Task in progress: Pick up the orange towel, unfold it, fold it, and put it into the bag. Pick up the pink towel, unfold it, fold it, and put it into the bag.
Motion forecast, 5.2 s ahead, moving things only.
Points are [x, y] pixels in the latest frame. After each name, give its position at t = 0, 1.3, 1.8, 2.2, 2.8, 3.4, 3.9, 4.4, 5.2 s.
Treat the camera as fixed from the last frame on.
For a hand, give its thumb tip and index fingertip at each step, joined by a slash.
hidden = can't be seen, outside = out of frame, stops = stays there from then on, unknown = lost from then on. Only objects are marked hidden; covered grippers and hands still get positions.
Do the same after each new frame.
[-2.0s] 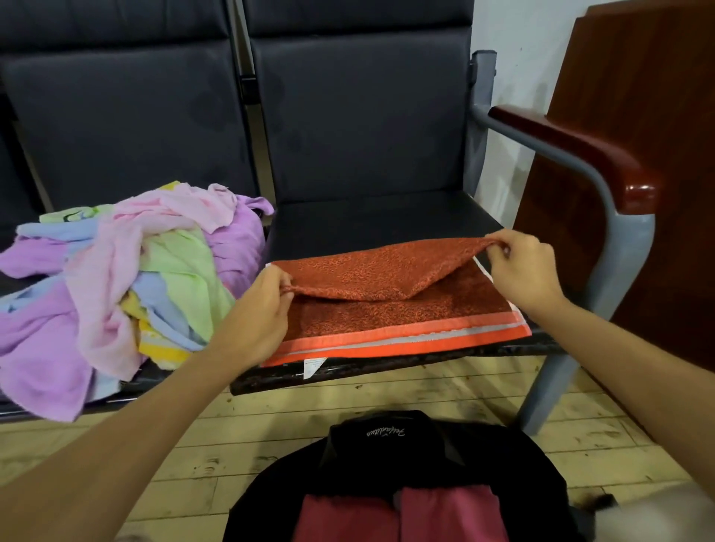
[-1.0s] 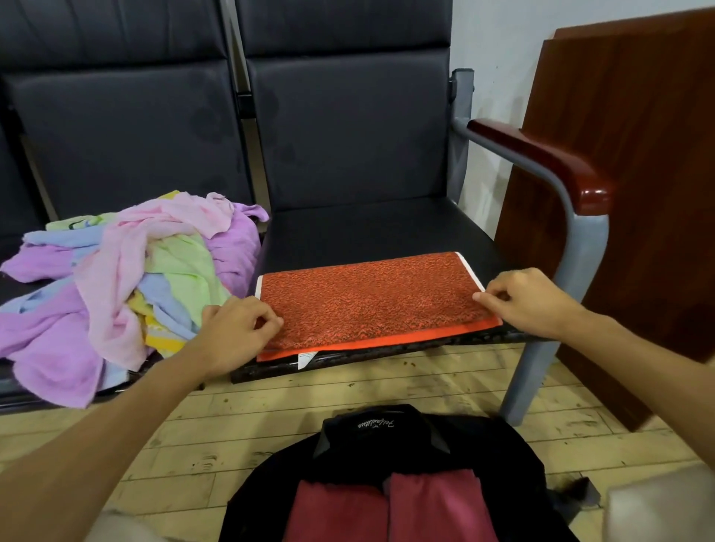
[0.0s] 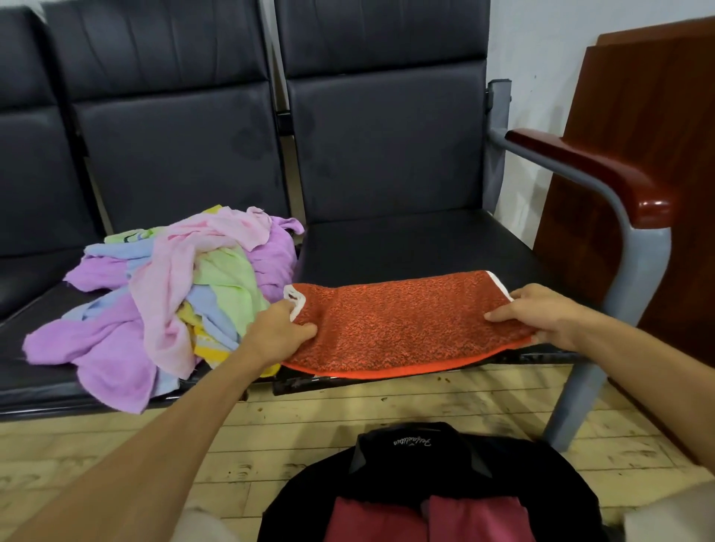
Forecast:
orange patterned towel: [402, 324] [465, 318] [441, 325] [447, 339] [415, 426] outside outside outside outside
left hand: [312, 323]/[307, 323] [486, 290]/[503, 300] [399, 338]/[404, 310] [370, 331]/[366, 326] [381, 420]/[380, 410] [359, 521]/[359, 517] [347, 541]/[338, 527] [342, 540]/[326, 527] [237, 371]/[246, 340]
right hand: [484, 320]/[488, 320] [506, 291]/[493, 300] [467, 298]/[479, 307] [473, 316]/[460, 301] [445, 404]/[446, 370] outside/[410, 508] outside outside [278, 351]/[269, 350]

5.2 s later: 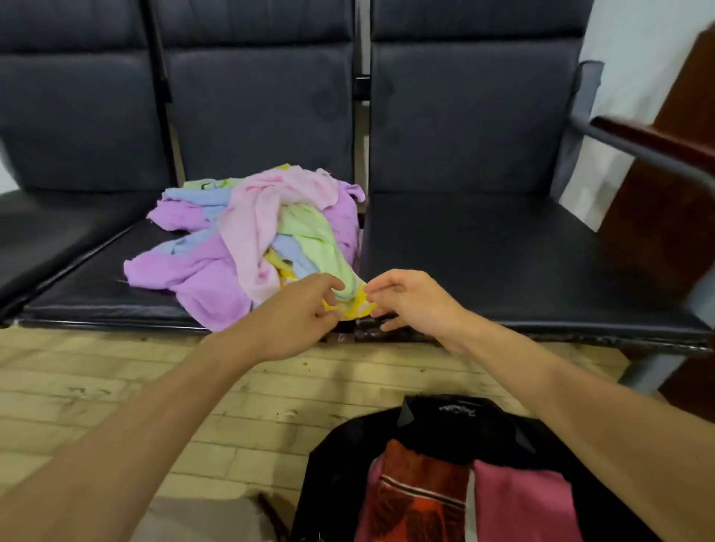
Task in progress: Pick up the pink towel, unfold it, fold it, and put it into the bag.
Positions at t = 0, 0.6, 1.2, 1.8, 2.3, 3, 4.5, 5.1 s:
light pink towel: [255, 212] [255, 212] [260, 203] [367, 235] [450, 250] [486, 316] [448, 330] [486, 341]
left hand: [338, 309]/[343, 285] [258, 295]/[243, 299] [278, 243]/[279, 249] [370, 221]/[396, 219] [435, 266]/[441, 273] [430, 287]/[418, 259] [440, 277]/[447, 285] [418, 261]/[430, 265]
right hand: [375, 298]/[365, 296] [300, 281]/[304, 268] [320, 279]/[318, 266] [407, 227]/[382, 220] [516, 234]/[514, 243] [586, 338]/[576, 344] [491, 297]/[498, 302] [540, 280]/[530, 289]

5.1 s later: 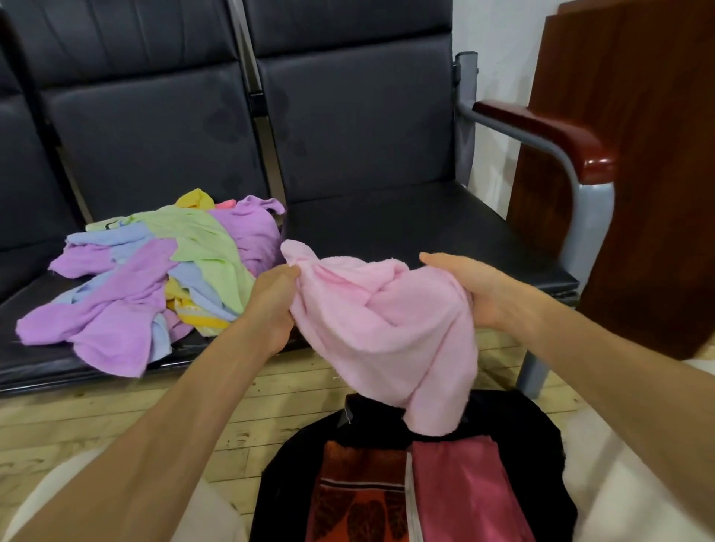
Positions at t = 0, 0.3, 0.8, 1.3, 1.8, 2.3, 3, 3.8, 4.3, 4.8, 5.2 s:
light pink towel: [391, 330] [399, 358] [388, 339] [389, 358] [393, 358] [388, 333] [381, 333] [367, 294] [371, 220] [381, 249] [387, 211]
left hand: [301, 267]/[312, 269] [275, 276]/[291, 273] [257, 281]/[274, 272] [310, 316]/[277, 280] [266, 313]/[255, 311] [276, 255]/[291, 256] [231, 238]/[243, 242] [223, 203]/[231, 212] [138, 40]/[142, 56] [143, 52]/[146, 47] [169, 61]/[186, 74]
right hand: [413, 265]/[409, 275] [432, 287]/[413, 277] [448, 284]/[421, 262] [437, 294]/[434, 297] [453, 291]/[450, 296] [468, 250]/[467, 262] [478, 222]/[472, 217] [480, 183]/[481, 164] [556, 17]/outside [569, 4]/outside outside

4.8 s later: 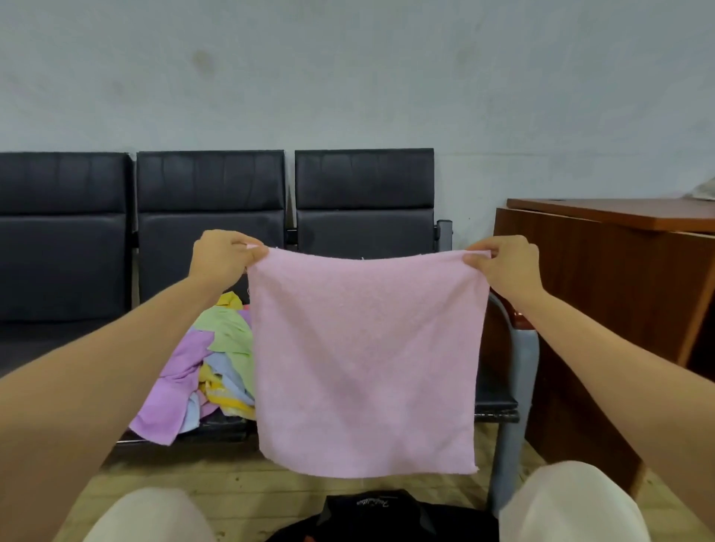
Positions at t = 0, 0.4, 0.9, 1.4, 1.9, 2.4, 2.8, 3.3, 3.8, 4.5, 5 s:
light pink towel: [369, 363] [375, 337] [372, 324] [372, 360] [370, 366] [369, 369] [370, 364] [378, 375] [407, 371] [425, 372] [409, 385]
left hand: [259, 249]/[259, 244] [266, 247]/[272, 251] [297, 256]/[289, 260] [307, 347]/[307, 351] [305, 381]/[303, 388] [309, 380]/[280, 382] [307, 360]/[306, 355] [312, 364]/[311, 360] [381, 331]/[386, 332] [408, 367]/[418, 361] [378, 392]/[392, 387]
right hand: [469, 252]/[468, 247] [471, 238]/[475, 240] [449, 247]/[445, 248] [440, 334]/[435, 335] [441, 374]/[440, 373] [434, 369]/[453, 377] [435, 361]/[439, 356] [435, 370]/[444, 369] [447, 369]/[442, 371] [454, 348]/[435, 361] [432, 373]/[427, 372]

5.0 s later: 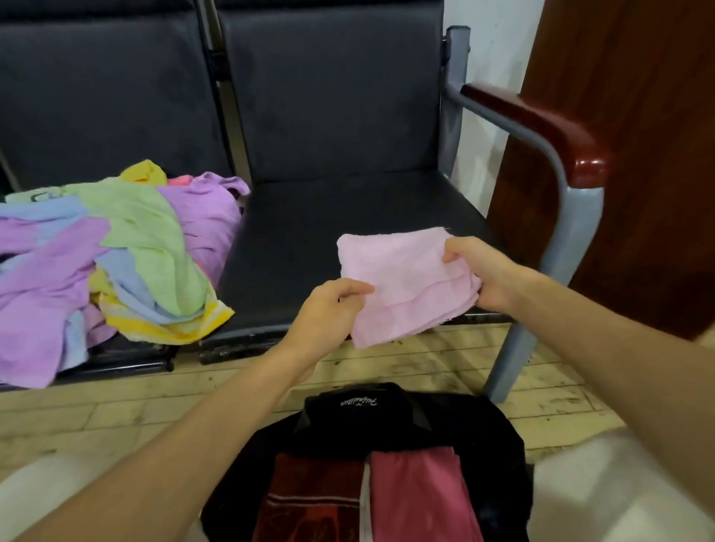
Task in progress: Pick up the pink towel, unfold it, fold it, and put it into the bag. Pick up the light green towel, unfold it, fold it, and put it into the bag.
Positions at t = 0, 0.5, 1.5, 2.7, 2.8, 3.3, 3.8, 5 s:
light pink towel: [404, 283] [380, 333] [431, 514] [415, 483] stops
light green towel: [145, 229] [145, 229] [145, 229] [145, 229] [145, 229] [145, 229] [152, 220] [311, 276]
left hand: [357, 296]/[377, 286] [328, 304]/[350, 310] [383, 496]/[378, 476] [227, 337]/[245, 329] [179, 312]/[195, 308] [2, 317]/[11, 307] [48, 289]/[62, 277] [305, 278]/[305, 261]
right hand: [439, 262]/[429, 259] [421, 311]/[401, 300] [465, 485]/[447, 467] [315, 316]/[302, 316] [272, 289]/[260, 284] [138, 288]/[163, 256] [160, 227]/[161, 232] [361, 332]/[351, 338]

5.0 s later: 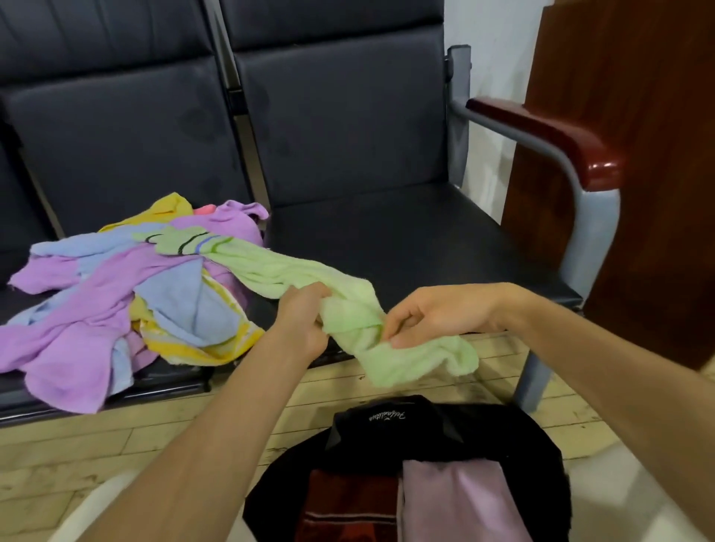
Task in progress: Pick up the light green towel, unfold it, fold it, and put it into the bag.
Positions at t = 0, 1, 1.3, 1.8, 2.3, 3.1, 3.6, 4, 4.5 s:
light green towel: [335, 293] [373, 329] [372, 338] [384, 349] [380, 325] [379, 343] [368, 310] [381, 254] [363, 253]
left hand: [331, 295]/[329, 279] [341, 316]/[361, 320] [358, 328]/[372, 310] [350, 311]/[363, 305] [312, 272]/[331, 267] [270, 262]/[282, 267] [227, 172]/[229, 189] outside [29, 32]/[58, 19]
right hand: [391, 345]/[381, 352] [411, 280]/[397, 282] [400, 277]/[394, 270] [412, 343]/[417, 330] [441, 243]/[439, 240] [455, 239]/[462, 224] [470, 158]/[503, 128] outside outside

